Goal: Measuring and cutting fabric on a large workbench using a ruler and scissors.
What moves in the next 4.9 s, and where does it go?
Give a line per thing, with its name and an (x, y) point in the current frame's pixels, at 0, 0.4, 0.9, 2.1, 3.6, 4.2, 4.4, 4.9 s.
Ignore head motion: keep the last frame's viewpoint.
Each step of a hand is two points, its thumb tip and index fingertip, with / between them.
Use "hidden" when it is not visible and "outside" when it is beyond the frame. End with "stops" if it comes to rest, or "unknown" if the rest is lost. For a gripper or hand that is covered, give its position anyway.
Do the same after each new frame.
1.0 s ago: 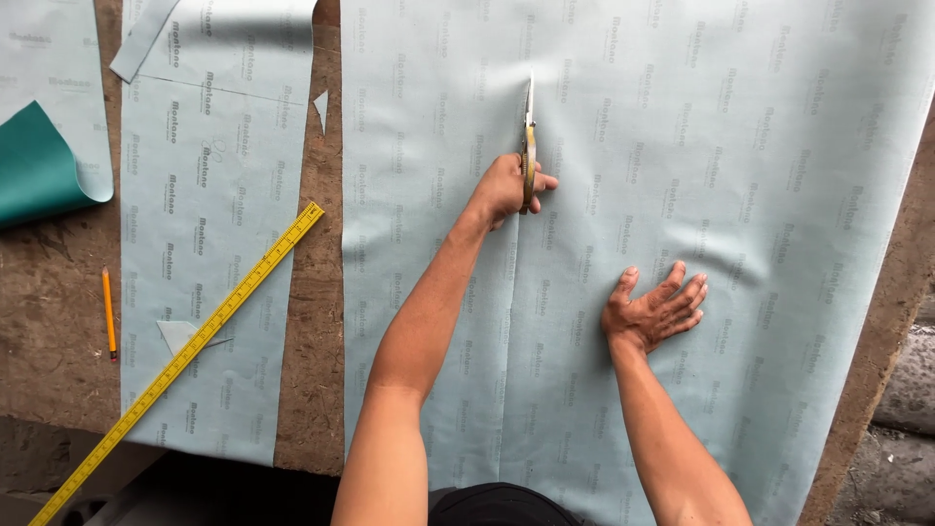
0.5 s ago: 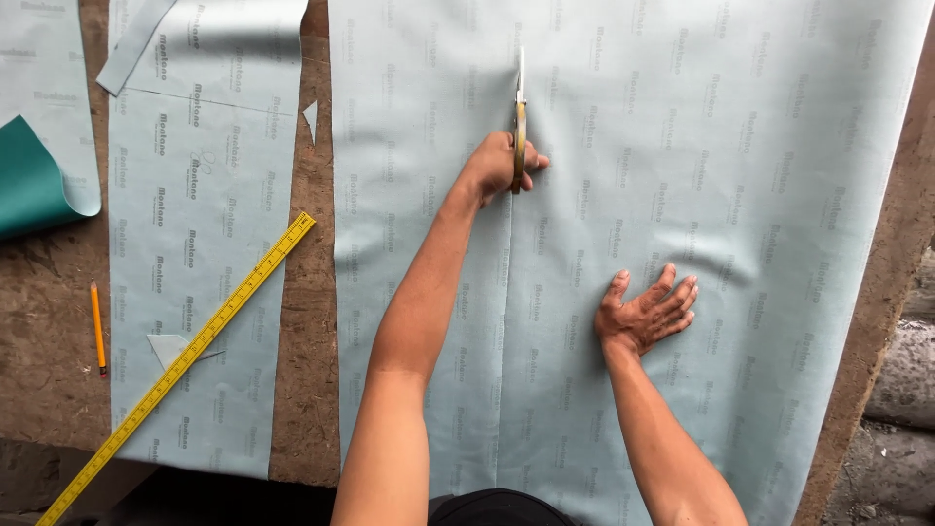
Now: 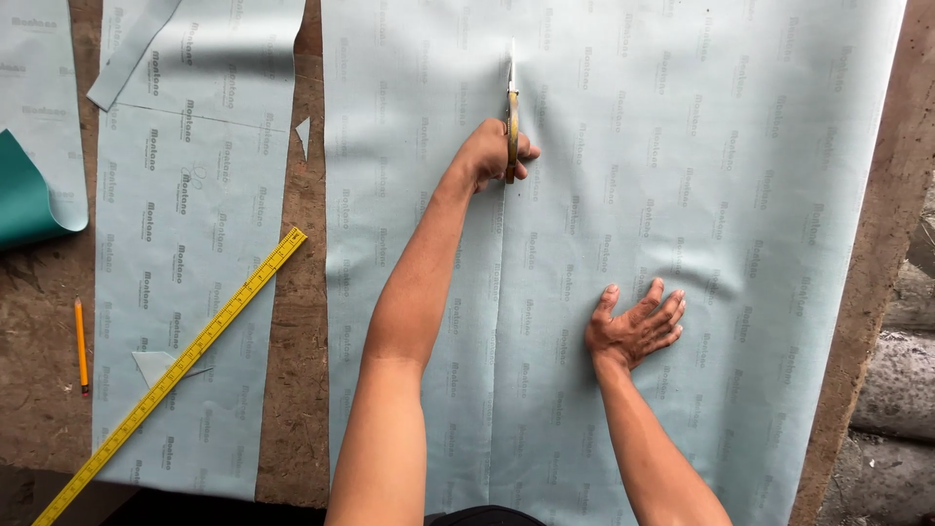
brass-handled scissors: (513, 113) (514, 94) (514, 70) (519, 10) outside (485, 196) (369, 325) (387, 345)
pale blue fabric panel with teal underside: (402, 219) (402, 219) (402, 219) (402, 219) (402, 219) (402, 219) (402, 219) (314, 412)
left hand: (528, 153)/(533, 156) (527, 136)/(535, 141) (528, 112)/(535, 117) (525, 56)/(519, 49) outside (482, 225)/(471, 200) (381, 336)/(351, 332) (364, 357)/(363, 360)
right hand: (610, 289)/(657, 283) (609, 289)/(656, 283) (609, 290)/(656, 283) (613, 291)/(658, 283) (616, 292)/(661, 284) (602, 283)/(650, 277) (603, 275)/(649, 271) (599, 308)/(648, 293)

